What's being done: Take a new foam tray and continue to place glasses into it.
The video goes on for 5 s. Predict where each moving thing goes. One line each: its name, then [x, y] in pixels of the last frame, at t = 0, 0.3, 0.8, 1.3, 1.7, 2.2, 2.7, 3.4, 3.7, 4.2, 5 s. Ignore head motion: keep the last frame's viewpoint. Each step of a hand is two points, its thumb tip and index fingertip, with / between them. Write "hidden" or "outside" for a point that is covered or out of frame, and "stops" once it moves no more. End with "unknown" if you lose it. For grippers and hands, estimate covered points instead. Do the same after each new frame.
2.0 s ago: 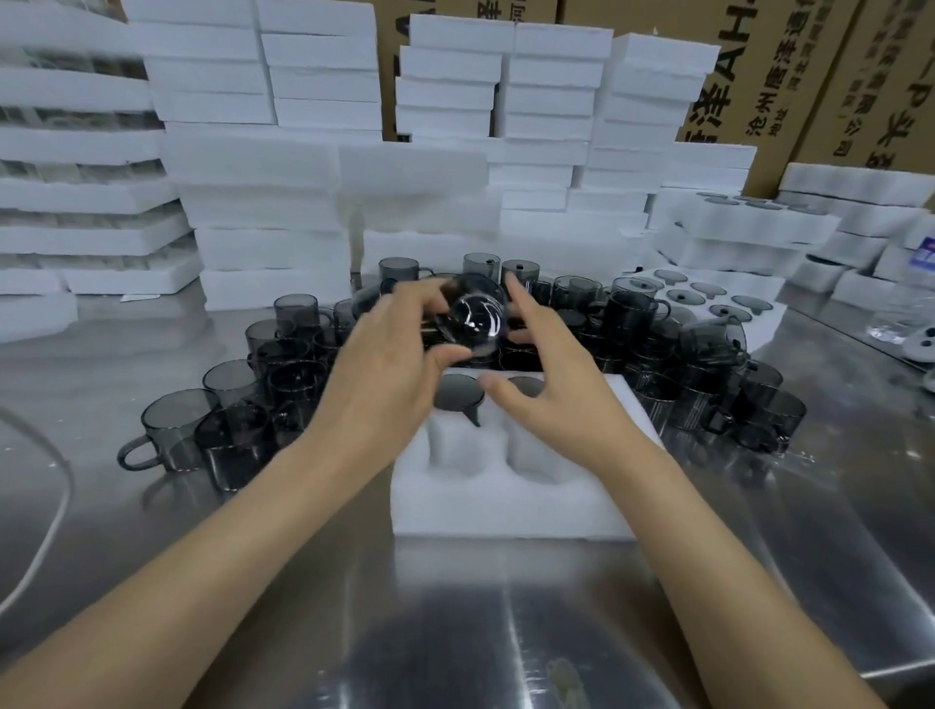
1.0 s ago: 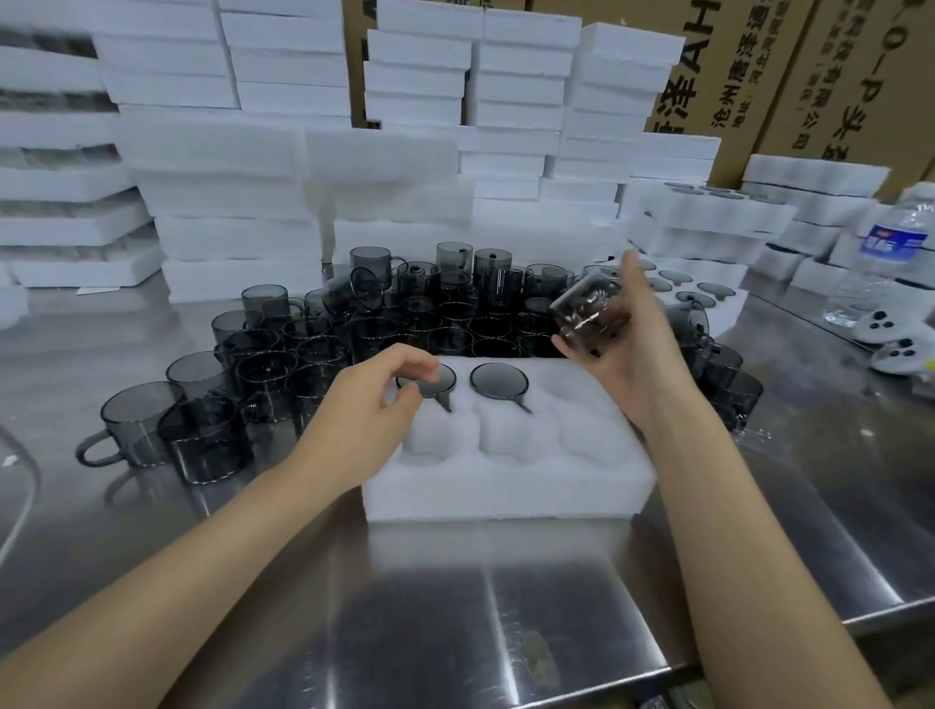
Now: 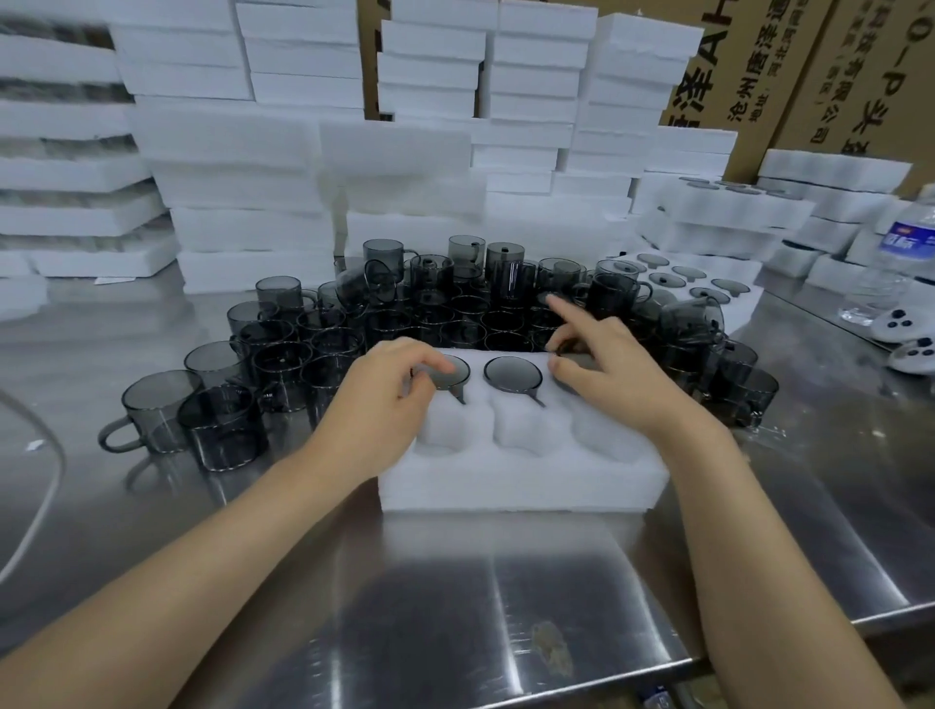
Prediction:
smoky glass mug: [364, 284] [377, 273] [402, 254] [432, 231] [460, 357] [443, 395] [433, 411] [431, 427] stops
smoky glass mug: [614, 292] [614, 292] [614, 292] [614, 292] [614, 292] [614, 292] [614, 292] [614, 292] [614, 292] [619, 298] [518, 409]
left hand: [417, 375]/[454, 373] [394, 313]/[398, 293] [385, 281]/[384, 293] [440, 249]/[418, 219] [458, 385]/[461, 313] [391, 370]/[449, 341] [425, 362]/[449, 365] [430, 410]/[448, 413] stops
right hand: [550, 358]/[540, 306] [542, 363]/[532, 336] [543, 365]/[534, 337] [543, 339]/[536, 347] [479, 330]/[455, 294] [465, 395]/[459, 372] [452, 424]/[444, 407] [449, 443]/[434, 441] [637, 299]/[622, 257] [634, 304]/[637, 294] [508, 420]/[508, 366]

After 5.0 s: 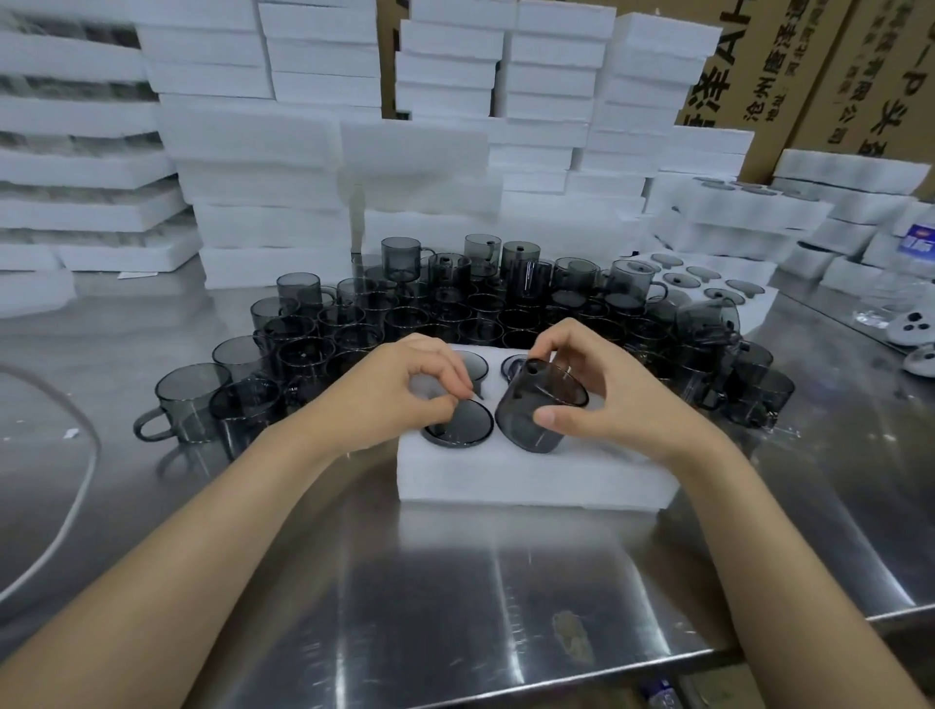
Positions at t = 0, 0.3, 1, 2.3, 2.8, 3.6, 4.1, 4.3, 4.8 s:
smoky glass mug: [539, 405] [547, 411] [540, 426] stops
smoky glass mug: [707, 323] [707, 323] [707, 323] [663, 334] [627, 372] [626, 420] [629, 423] [616, 432] hidden
right hand: [530, 416]/[529, 363] [545, 428]/[523, 376] [542, 361]/[543, 368] [666, 310]/[664, 273] [640, 306]/[627, 291] [615, 367]/[644, 412] [602, 405]/[630, 432] [599, 416]/[556, 386] [547, 483]/[547, 431]

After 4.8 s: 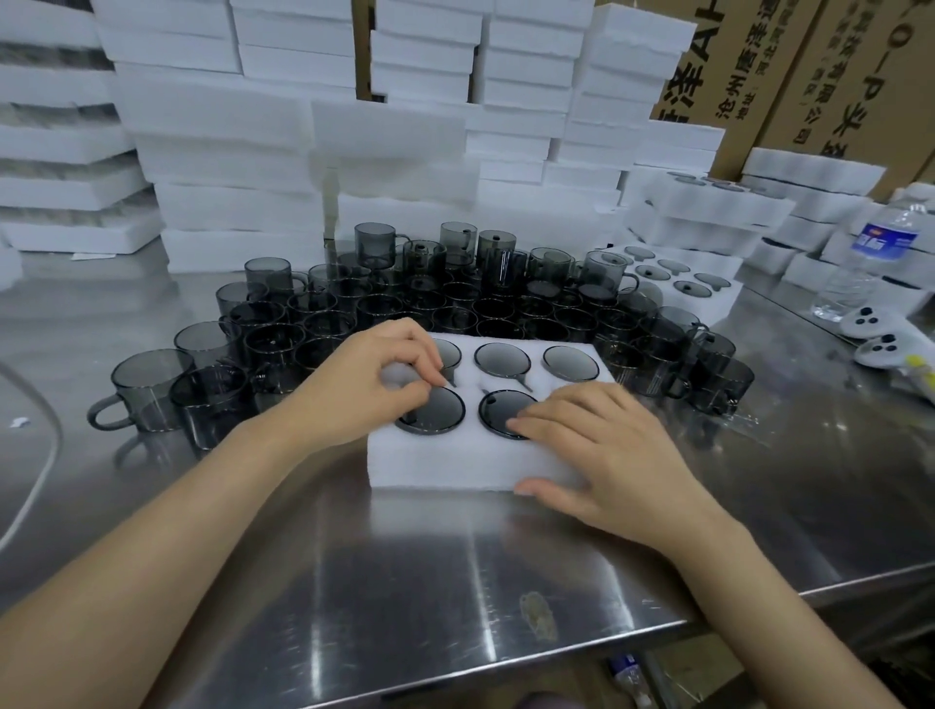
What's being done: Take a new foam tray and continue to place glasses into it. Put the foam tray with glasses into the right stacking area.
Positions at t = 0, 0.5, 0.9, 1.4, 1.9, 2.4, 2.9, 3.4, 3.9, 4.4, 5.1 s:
white foam tray: [508, 414] [606, 267] [700, 198] [685, 251] [688, 259] stops
white foam tray: hidden hidden hidden hidden hidden [521, 203] [536, 121] [498, 330] [488, 414] stops
white foam tray: [390, 130] [390, 130] [390, 130] [390, 130] [390, 130] [390, 130] [368, 87] [406, 141] stops
white foam tray: [405, 178] [405, 178] [405, 178] [405, 178] [405, 178] [405, 178] [420, 136] [448, 201] stops
left hand: [422, 384]/[442, 393] [417, 331]/[406, 274] [479, 385]/[468, 329] [473, 381]/[469, 334] [467, 380]/[466, 327] [467, 405]/[463, 363] [465, 383]/[462, 322] [402, 317]/[424, 283] [393, 329]/[424, 326] [381, 355]/[437, 355] [383, 360]/[443, 359]
right hand: [517, 470]/[518, 419] [659, 355]/[696, 336] [684, 219]/[710, 202] [648, 262]/[656, 239] [553, 178]/[544, 170] [548, 228]/[537, 229] [572, 162]/[564, 157] [544, 400]/[532, 345] [500, 460]/[455, 425] [541, 235]/[527, 257] [472, 218]/[487, 222]

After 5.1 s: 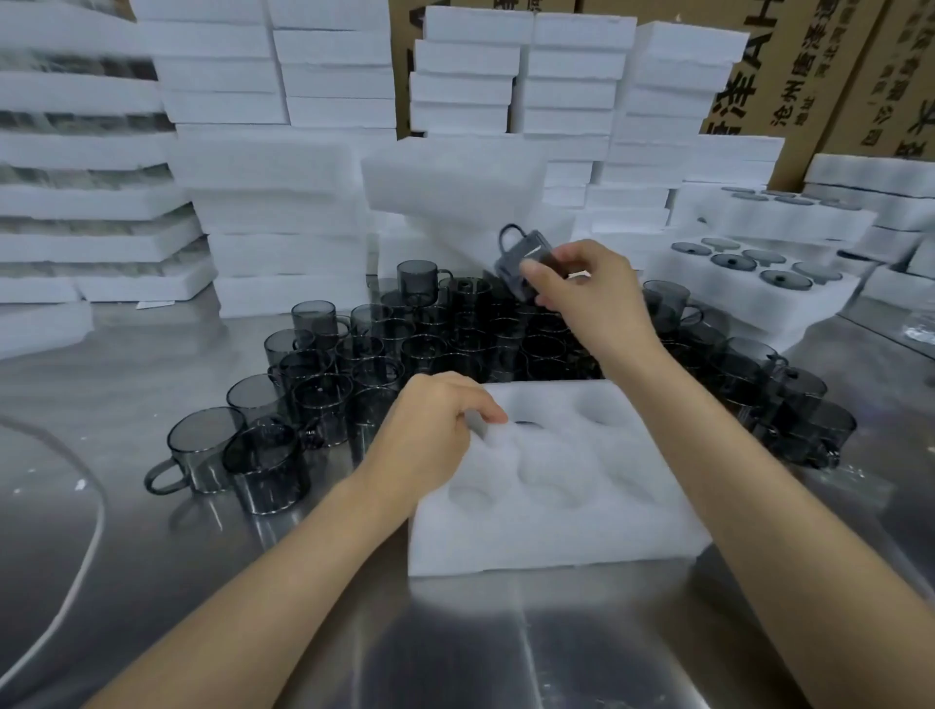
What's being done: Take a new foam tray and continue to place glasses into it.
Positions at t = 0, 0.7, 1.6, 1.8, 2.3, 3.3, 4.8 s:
smoky glass mug: [529, 266] [466, 352] [464, 392] [462, 394] [457, 404] [456, 408] [457, 412]
left hand: [433, 412]/[496, 410] [406, 366]/[439, 331] [416, 360]/[447, 368] [404, 355]/[439, 362] [409, 363]/[437, 377] [399, 425]/[385, 443] [438, 365]/[431, 388]
right hand: [525, 260]/[539, 263] [485, 358]/[484, 353] [477, 394]/[476, 395] [476, 391]/[471, 391] [473, 407]/[475, 417] [469, 424]/[456, 419] [566, 317]/[552, 285]

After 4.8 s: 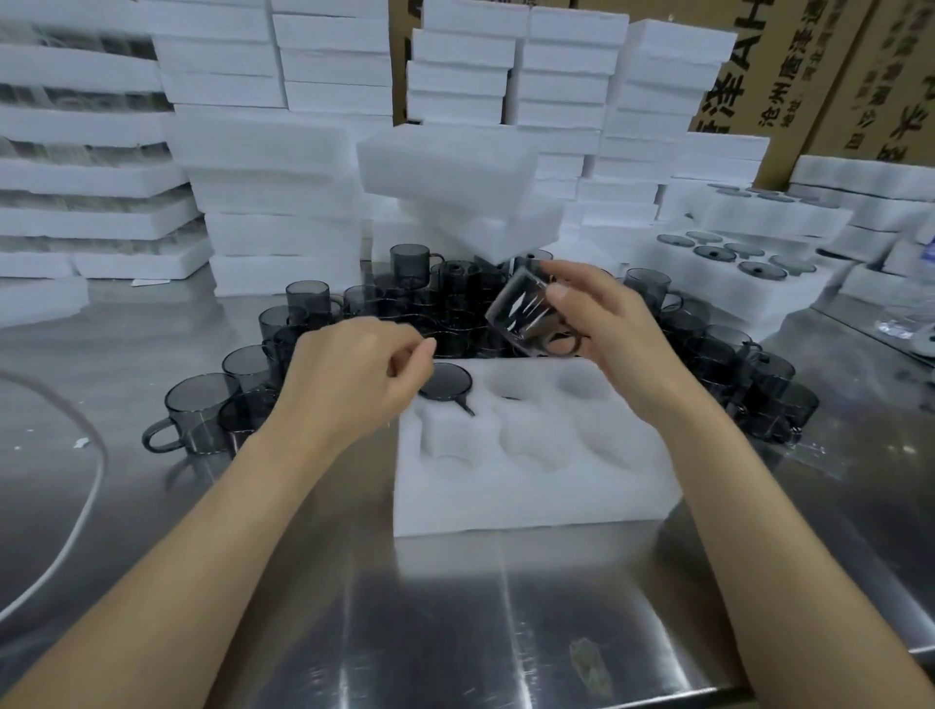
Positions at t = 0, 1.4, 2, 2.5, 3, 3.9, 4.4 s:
smoky glass mug: [529, 311] [514, 381] stops
smoky glass mug: hidden [302, 449] [461, 328] [522, 341] [547, 320] [588, 356] [590, 370]
left hand: [426, 334]/[420, 357] [311, 412]/[309, 399] [424, 344]/[416, 341] [456, 368]/[469, 392] [378, 337]/[407, 323] [362, 348]/[365, 304] [368, 357]/[366, 318]
right hand: [548, 290]/[536, 263] [508, 389]/[500, 362] [502, 388]/[492, 334] [502, 381]/[504, 303] [550, 325]/[557, 286] [593, 370]/[577, 314] [591, 384]/[567, 339]

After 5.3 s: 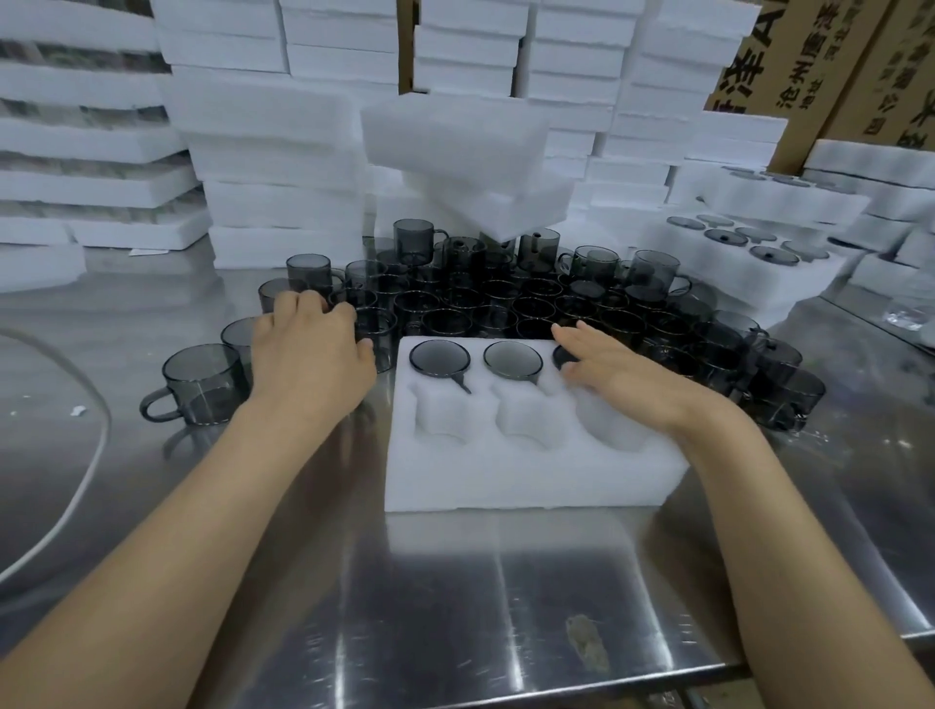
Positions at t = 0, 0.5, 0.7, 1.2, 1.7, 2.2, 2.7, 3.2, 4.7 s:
smoky glass mug: hidden hidden [333, 372] [494, 316] [486, 319] [457, 357] [447, 394] [440, 408] [440, 419]
smoky glass mug: [244, 345] [244, 345] [244, 345] [244, 345] [244, 345] [244, 345] [244, 345] [244, 345] [340, 257]
left hand: [362, 329]/[341, 314] [369, 358]/[316, 347] [345, 351]/[329, 352] [454, 322]/[466, 316] [444, 270]/[458, 252] [448, 371]/[475, 285] [426, 420]/[475, 345] [442, 441]/[474, 385] [372, 271]/[324, 174]
right hand: [561, 365]/[548, 326] [539, 353]/[551, 322] [557, 321]/[553, 301] [518, 364]/[521, 241] [484, 350]/[514, 260] [476, 384]/[485, 338] [468, 413]/[466, 380] [453, 441]/[460, 424] [444, 425]/[433, 423]

